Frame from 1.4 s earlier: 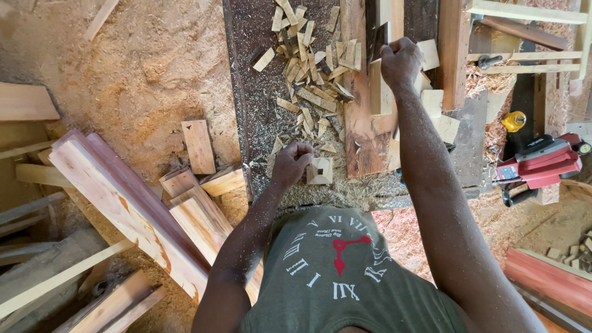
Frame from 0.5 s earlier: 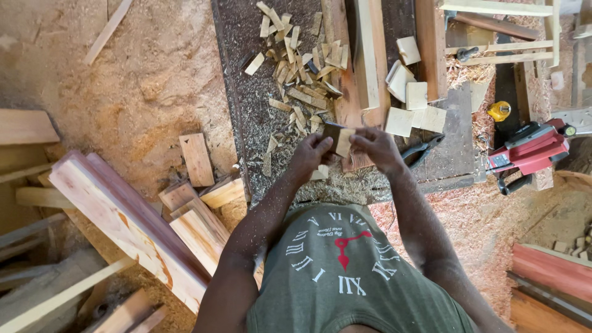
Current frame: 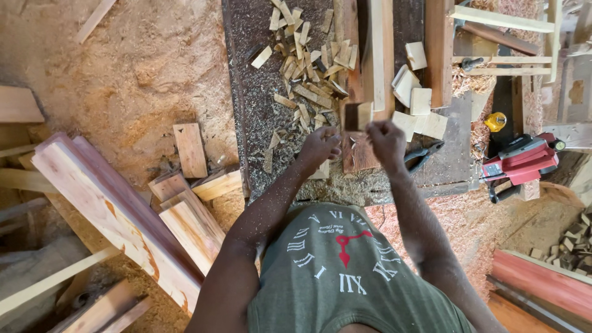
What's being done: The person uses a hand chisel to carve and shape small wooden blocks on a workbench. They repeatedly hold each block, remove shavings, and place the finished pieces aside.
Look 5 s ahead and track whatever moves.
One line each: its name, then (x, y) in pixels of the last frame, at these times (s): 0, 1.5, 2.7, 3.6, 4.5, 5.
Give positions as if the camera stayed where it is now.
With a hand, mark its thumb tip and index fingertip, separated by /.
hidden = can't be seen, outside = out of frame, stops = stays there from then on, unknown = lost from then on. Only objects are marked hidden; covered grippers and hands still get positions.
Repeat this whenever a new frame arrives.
small square wooden block: (358, 117) (376, 58) (348, 155) (368, 97) (372, 64) (374, 47)
left hand: (337, 136)/(335, 133) (309, 145)/(311, 142) (336, 155)/(333, 144) (325, 141)/(327, 142) (310, 140)/(311, 139) (307, 142)/(308, 140)
right hand: (371, 125)/(371, 129) (382, 67)/(386, 71) (359, 150)/(358, 149) (378, 106)/(380, 106) (382, 73)/(386, 75) (383, 55)/(385, 55)

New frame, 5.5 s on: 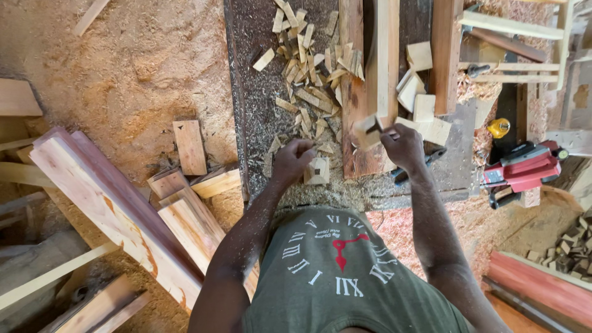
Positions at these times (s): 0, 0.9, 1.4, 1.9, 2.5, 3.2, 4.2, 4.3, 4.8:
small square wooden block: (367, 132) (355, 150) (379, 103) (379, 83) (381, 55) (360, 172) (303, 176) stops
small square wooden block: (405, 125) (405, 125) (405, 125) (405, 125) (405, 125) (405, 125) (354, 154) (350, 150) (373, 111)
left hand: (313, 150)/(311, 146) (337, 152)/(336, 147) (324, 160)/(325, 158) (315, 154)/(316, 152) (311, 153)/(312, 150) (347, 189)/(346, 151) (352, 156)/(350, 152) (346, 153)/(345, 151) (335, 157)/(334, 152)
right hand: (382, 134)/(383, 132) (368, 149)/(367, 150) (388, 103)/(391, 104) (390, 85)/(392, 87) (391, 58)/(392, 58) (360, 171)/(360, 171) (372, 166)/(367, 160) (370, 165)/(364, 162) (384, 121)/(387, 123)

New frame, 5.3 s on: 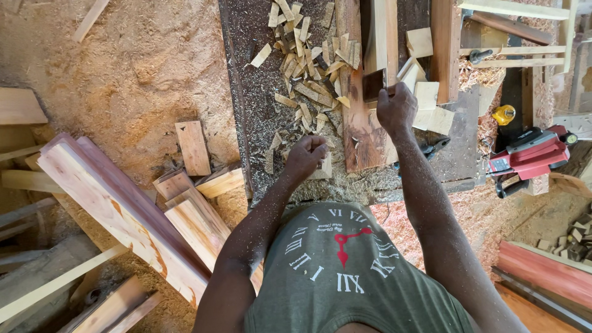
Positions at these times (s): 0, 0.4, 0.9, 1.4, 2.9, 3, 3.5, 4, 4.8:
small square wooden block: (374, 85) (375, 75) (373, 65) (378, 44) (350, 125) (365, 113) (373, 82) (374, 69) (377, 37)
left hand: (324, 147)/(324, 144) (321, 146)/(321, 142) (317, 145)/(317, 142) (314, 145)/(314, 143) (337, 141)/(332, 134) (334, 144)/(331, 138) (316, 146)/(316, 143) (309, 144)/(309, 141) (307, 142)/(308, 140)
right hand: (382, 91)/(389, 94) (384, 80)/(390, 83) (381, 69)/(388, 72) (385, 51)/(390, 55) (367, 138)/(367, 138) (379, 122)/(380, 124) (386, 89)/(388, 89) (387, 74)/(389, 74) (387, 42)/(388, 43)

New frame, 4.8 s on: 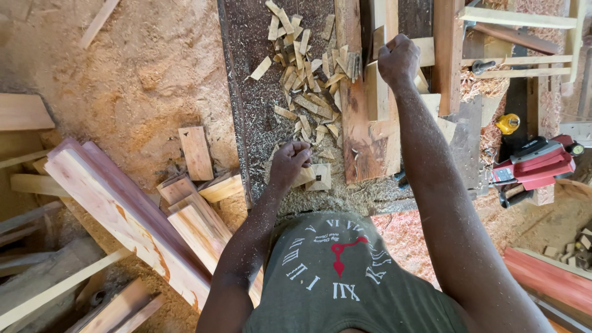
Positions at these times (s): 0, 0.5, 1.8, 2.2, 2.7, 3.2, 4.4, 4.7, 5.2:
small square wooden block: (379, 43) (364, 151) (376, 94) (376, 89) (376, 81) (377, 64) (346, 161) (336, 147) (374, 104)
left hand: (307, 150)/(309, 148) (317, 159)/(315, 152) (325, 157)/(325, 153) (317, 154)/(317, 150) (315, 154)/(314, 149) (312, 152)/(312, 149) (335, 160)/(335, 157) (327, 148)/(329, 147) (327, 157)/(328, 154)
right hand: (388, 49)/(389, 50) (379, 148)/(378, 149) (386, 103)/(390, 106) (386, 98)/(389, 102) (387, 90)/(390, 94) (388, 72)/(391, 77) (358, 150)/(353, 147) (349, 156)/(346, 157) (386, 110)/(389, 110)

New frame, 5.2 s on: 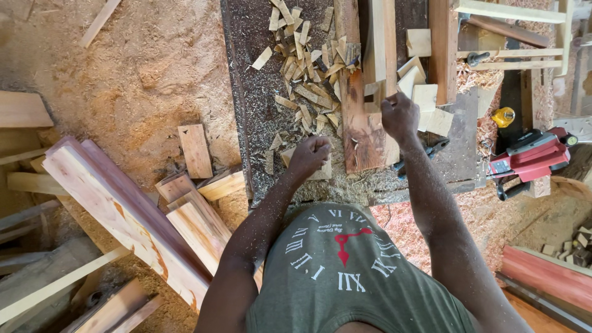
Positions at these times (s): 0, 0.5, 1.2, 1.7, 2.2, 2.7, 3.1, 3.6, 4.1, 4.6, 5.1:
small square wooden block: (374, 96) (375, 88) (375, 65) (377, 48) (344, 155) (305, 137) (289, 135) stops
small square wooden block: (425, 97) (425, 97) (425, 97) (425, 97) (425, 97) (430, 98) (412, 121) (353, 140) (374, 103) (374, 88) (372, 71)
left hand: (328, 148)/(329, 146) (320, 147)/(320, 144) (314, 147)/(314, 145) (312, 147)/(313, 145) (348, 173)/(337, 135) (318, 152)/(297, 116) (335, 151)/(319, 128) (342, 144)/(344, 146) (344, 147)/(343, 150) (329, 152)/(328, 148) (324, 148)/(323, 145)
right hand: (385, 102)/(387, 103) (386, 92)/(389, 94) (386, 68)/(388, 69) (385, 54)/(388, 54) (358, 159)/(358, 163) (410, 111)/(433, 94) (421, 127)/(417, 128) (365, 151)/(361, 148) (382, 112)/(387, 111) (379, 96)/(386, 98) (379, 77)/(385, 80)

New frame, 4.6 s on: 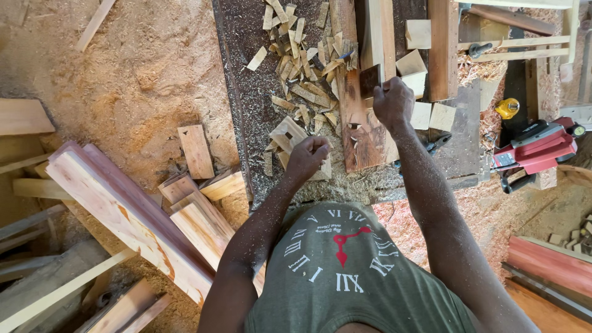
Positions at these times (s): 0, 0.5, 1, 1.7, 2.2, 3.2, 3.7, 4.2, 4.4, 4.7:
small square wooden block: (371, 80) (369, 63) (372, 43) (365, 132) (347, 141) (370, 77) (371, 60) (373, 38) (374, 28) (374, 97)
left hand: (327, 147)/(326, 144) (322, 144)/(321, 141) (320, 142)/(320, 141) (328, 151)/(323, 136) (336, 144)/(337, 145) (320, 148)/(320, 145) (318, 146)/(318, 145) (315, 145)/(316, 143) stops
right hand: (378, 88)/(385, 89) (377, 69)/(383, 71) (379, 51)/(383, 53) (377, 133)/(376, 130) (359, 152)/(354, 148) (382, 82)/(385, 84) (383, 67)/(385, 69) (382, 48)/(383, 50) (381, 36)/(382, 37) (381, 105)/(382, 111)

